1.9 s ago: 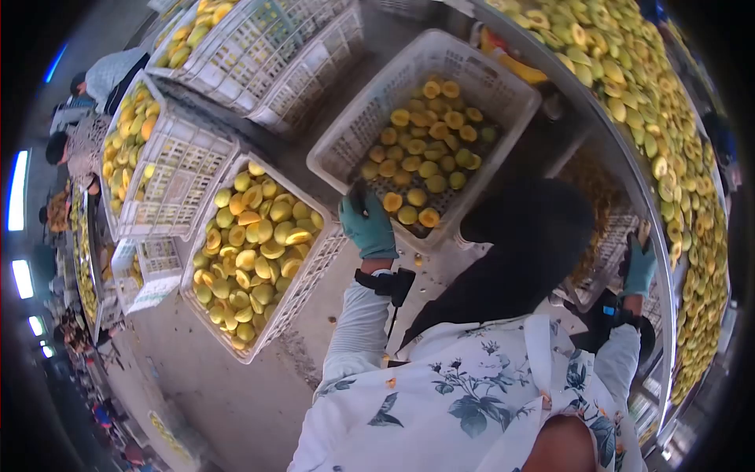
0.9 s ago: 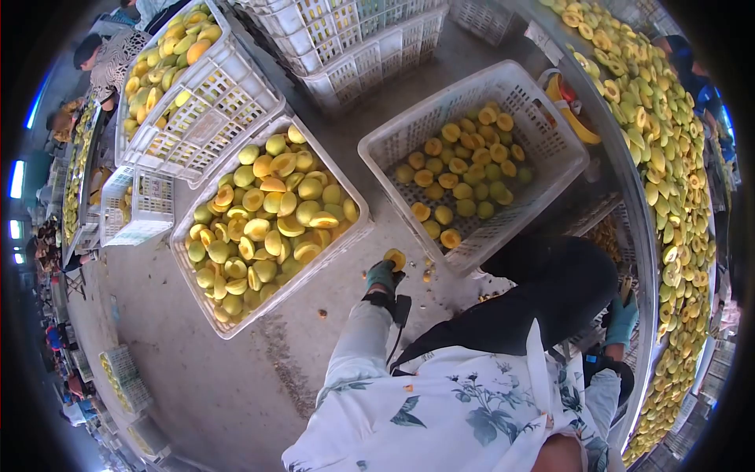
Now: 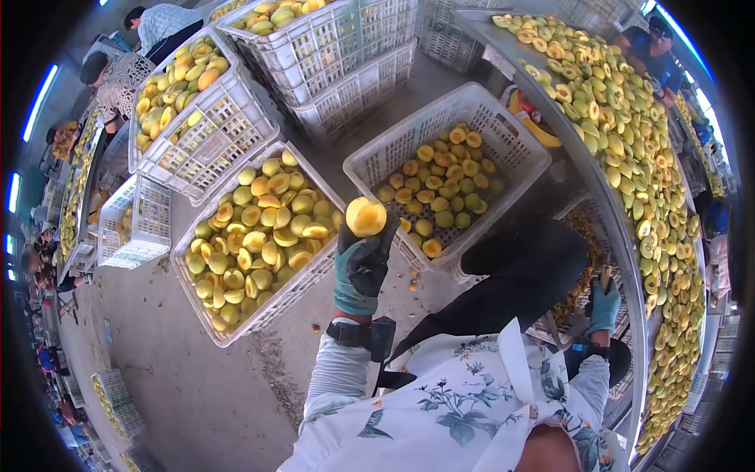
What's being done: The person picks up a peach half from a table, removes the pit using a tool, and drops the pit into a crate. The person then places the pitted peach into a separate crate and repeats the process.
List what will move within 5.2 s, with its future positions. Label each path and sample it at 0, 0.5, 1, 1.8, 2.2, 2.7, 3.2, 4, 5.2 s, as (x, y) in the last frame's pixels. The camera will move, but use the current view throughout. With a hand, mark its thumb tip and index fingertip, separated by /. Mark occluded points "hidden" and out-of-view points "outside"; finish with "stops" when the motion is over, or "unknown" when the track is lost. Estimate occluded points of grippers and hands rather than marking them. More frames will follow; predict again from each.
wooden-handled pitting tool: (605, 277) (600, 279) (606, 284) (651, 253) (621, 171) hidden hidden hidden (647, 283)
yellow peach half: (366, 217) (386, 204) hidden hidden hidden hidden (241, 256) hidden hidden
left hand: (374, 242)/(364, 206) (396, 227)/(383, 196) (542, 192)/(542, 180) (628, 249)/(627, 251) (632, 240)/(633, 242) (608, 197)/(608, 187) (249, 253)/(239, 258) (231, 240)/(230, 252) (632, 259)/(631, 251)
right hand: (595, 282)/(602, 280) (589, 284)/(596, 281) (596, 287)/(602, 284) (647, 260)/(651, 258) (624, 183)/(624, 177) (616, 201)/(620, 189) (631, 215)/(634, 219) (647, 245)/(646, 231) (641, 298)/(636, 276)

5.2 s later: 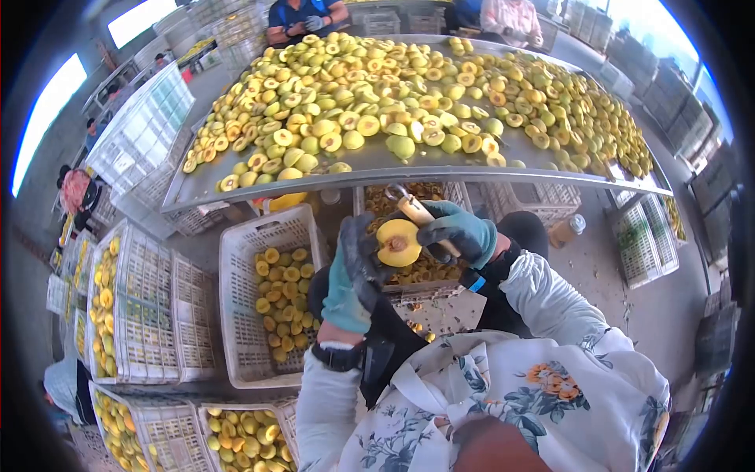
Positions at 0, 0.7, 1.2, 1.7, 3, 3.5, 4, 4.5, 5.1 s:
wooden-handled pitting tool: (414, 210) (443, 208) (438, 213) (427, 223) (442, 222) (438, 228) (439, 235) (432, 231) (443, 204)
yellow peach half: (398, 243) (421, 200) (422, 199) (419, 201) (400, 191) (260, 407) hidden hidden hidden
left hand: (366, 239)/(369, 222) (427, 202)/(423, 184) (414, 183)/(426, 180) (404, 183)/(418, 184) (383, 179)/(394, 172) (256, 406)/(249, 406) (241, 419)/(237, 421) (216, 394)/(206, 396) (335, 119)/(313, 107)
right hand: (420, 234)/(402, 221) (449, 221)/(452, 208) (442, 228)/(448, 215) (429, 239)/(430, 234) (447, 237)/(440, 237) (442, 239)/(437, 241) (441, 248)/(440, 249) (433, 248)/(436, 248) (445, 216)/(445, 219)

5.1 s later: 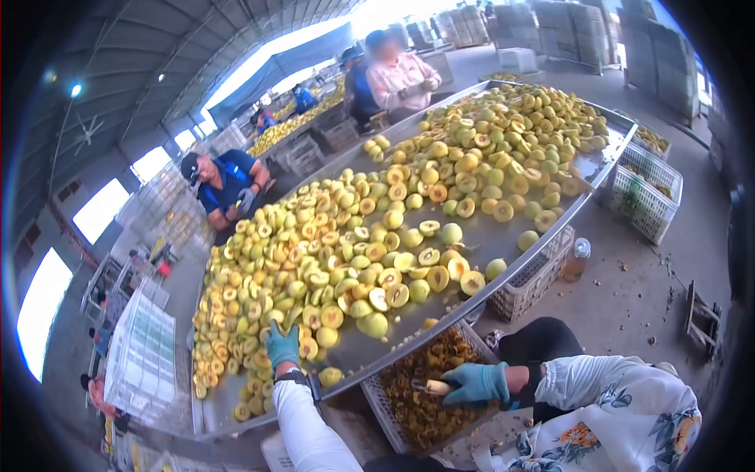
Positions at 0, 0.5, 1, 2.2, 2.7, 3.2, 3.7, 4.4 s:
wooden-handled pitting tool: (435, 387) (428, 397) (435, 383) (424, 390) (423, 394) (431, 411) (447, 409) (426, 393)
yellow peach half: hidden hidden (361, 373) (405, 386) (403, 386) (382, 398) outside hidden
left hand: (297, 327)/(272, 321) (339, 334)/(321, 315) (371, 366)/(356, 351) (415, 380)/(403, 368) (380, 382)/(390, 367) (407, 404)/(376, 381) (285, 467)/(268, 467) (338, 349)/(325, 343)
right hand: (441, 405)/(446, 394) (436, 412)/(433, 400) (443, 401)/(440, 385) (432, 408)/(436, 395) (430, 411)/(432, 417) (442, 425)/(433, 420) (465, 412)/(461, 405) (440, 404)/(434, 388)

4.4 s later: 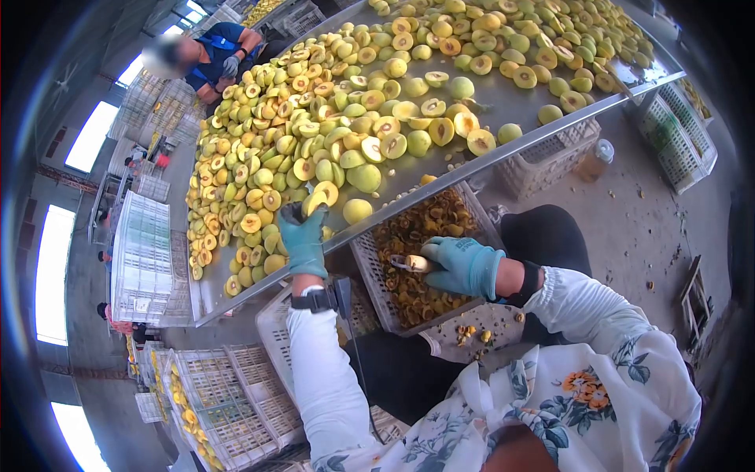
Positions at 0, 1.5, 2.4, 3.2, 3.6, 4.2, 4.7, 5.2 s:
yellow peach half: (314, 205) (382, 259) (400, 259) (291, 313) hidden hidden hidden hidden
yellow-green peach half: (319, 237) (319, 237) (319, 237) (319, 237) (301, 225) (340, 249) (386, 257) (383, 258)
left hand: (321, 205)/(308, 199) (355, 246)/(371, 235) (375, 240)/(390, 230) (278, 294)/(285, 287) (315, 228)/(296, 230) (334, 236)/(341, 222) (363, 238)/(386, 227) (382, 254)/(374, 247)
right hand: (430, 279)/(425, 259) (425, 286)/(428, 264) (415, 287)/(418, 280) (462, 299)/(456, 285) (446, 304)/(443, 293) (423, 289)/(426, 271) (422, 276)/(426, 257) (411, 287)/(413, 274)

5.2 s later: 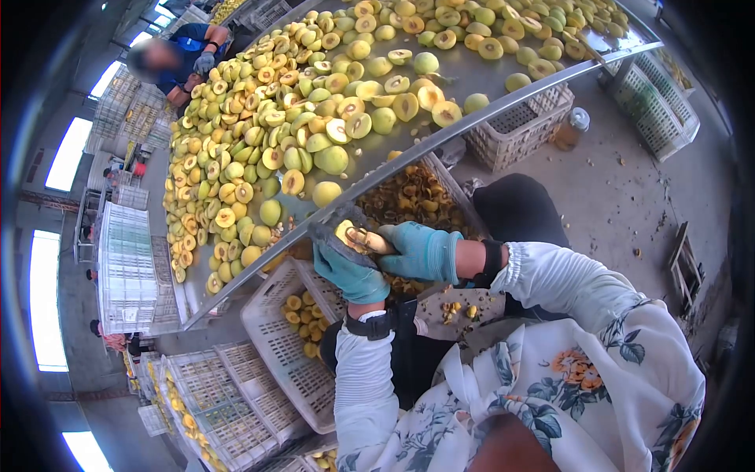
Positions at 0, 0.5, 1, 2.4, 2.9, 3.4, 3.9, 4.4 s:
wooden-handled pitting tool: (373, 242) (376, 240) (377, 242) (379, 249) (377, 249) (381, 255) (383, 265) hidden
yellow-green peach half: (350, 236) (353, 240) (349, 240) (357, 233) (352, 238) (366, 239) (348, 247) hidden
left hand: (348, 232)/(340, 226) (325, 223)/(351, 215) (334, 223)/(345, 213) (342, 231)/(338, 217) (336, 225)/(346, 215) (346, 217)/(364, 216) (325, 234)/(348, 228) (250, 287)/(238, 286)
right hand: (381, 263)/(384, 250) (387, 258)/(393, 238) (388, 260)/(392, 240) (382, 272)/(384, 275) (382, 265)/(387, 275) (385, 279)/(393, 279) (390, 278)/(390, 286) (434, 283)/(430, 271)

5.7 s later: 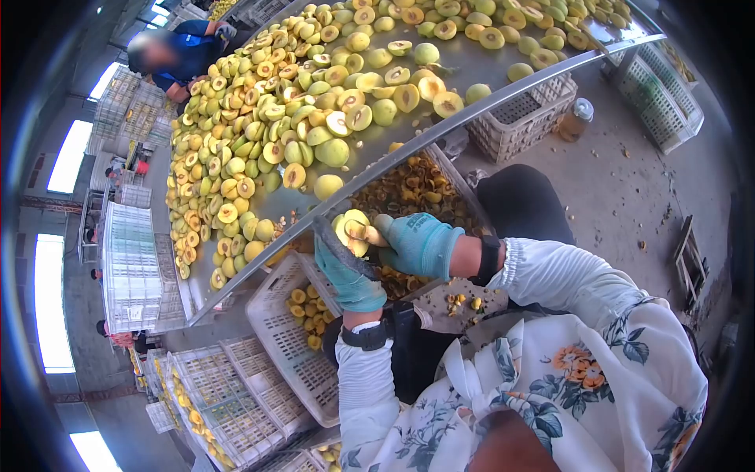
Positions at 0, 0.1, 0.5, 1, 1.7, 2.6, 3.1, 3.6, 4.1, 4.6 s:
wooden-handled pitting tool: (373, 235) (374, 240) (377, 241) (378, 244) (384, 253) (379, 251) (378, 251) (382, 250) (384, 245) (393, 241)
yellow-green peach half: (352, 231) (351, 232) (358, 232) (363, 234) (371, 247) (362, 245) (359, 246) (363, 243) (357, 245) (271, 299)
left hand: (327, 228)/(338, 211) (338, 229)/(332, 212) (360, 229)/(335, 209) (350, 226)/(343, 214) (365, 232)/(367, 229) (328, 223)/(354, 218) (349, 235)/(342, 219) (343, 229)/(359, 220) (340, 222)/(354, 213) (250, 284)/(255, 274)
right hand: (383, 256)/(387, 235) (382, 259)/(384, 240) (386, 261)/(389, 243) (386, 267)/(387, 251) (389, 275)/(389, 261) (386, 276)/(383, 267) (388, 277)/(384, 269) (388, 273)/(388, 269) (394, 272)/(388, 266) (392, 260)/(383, 249)

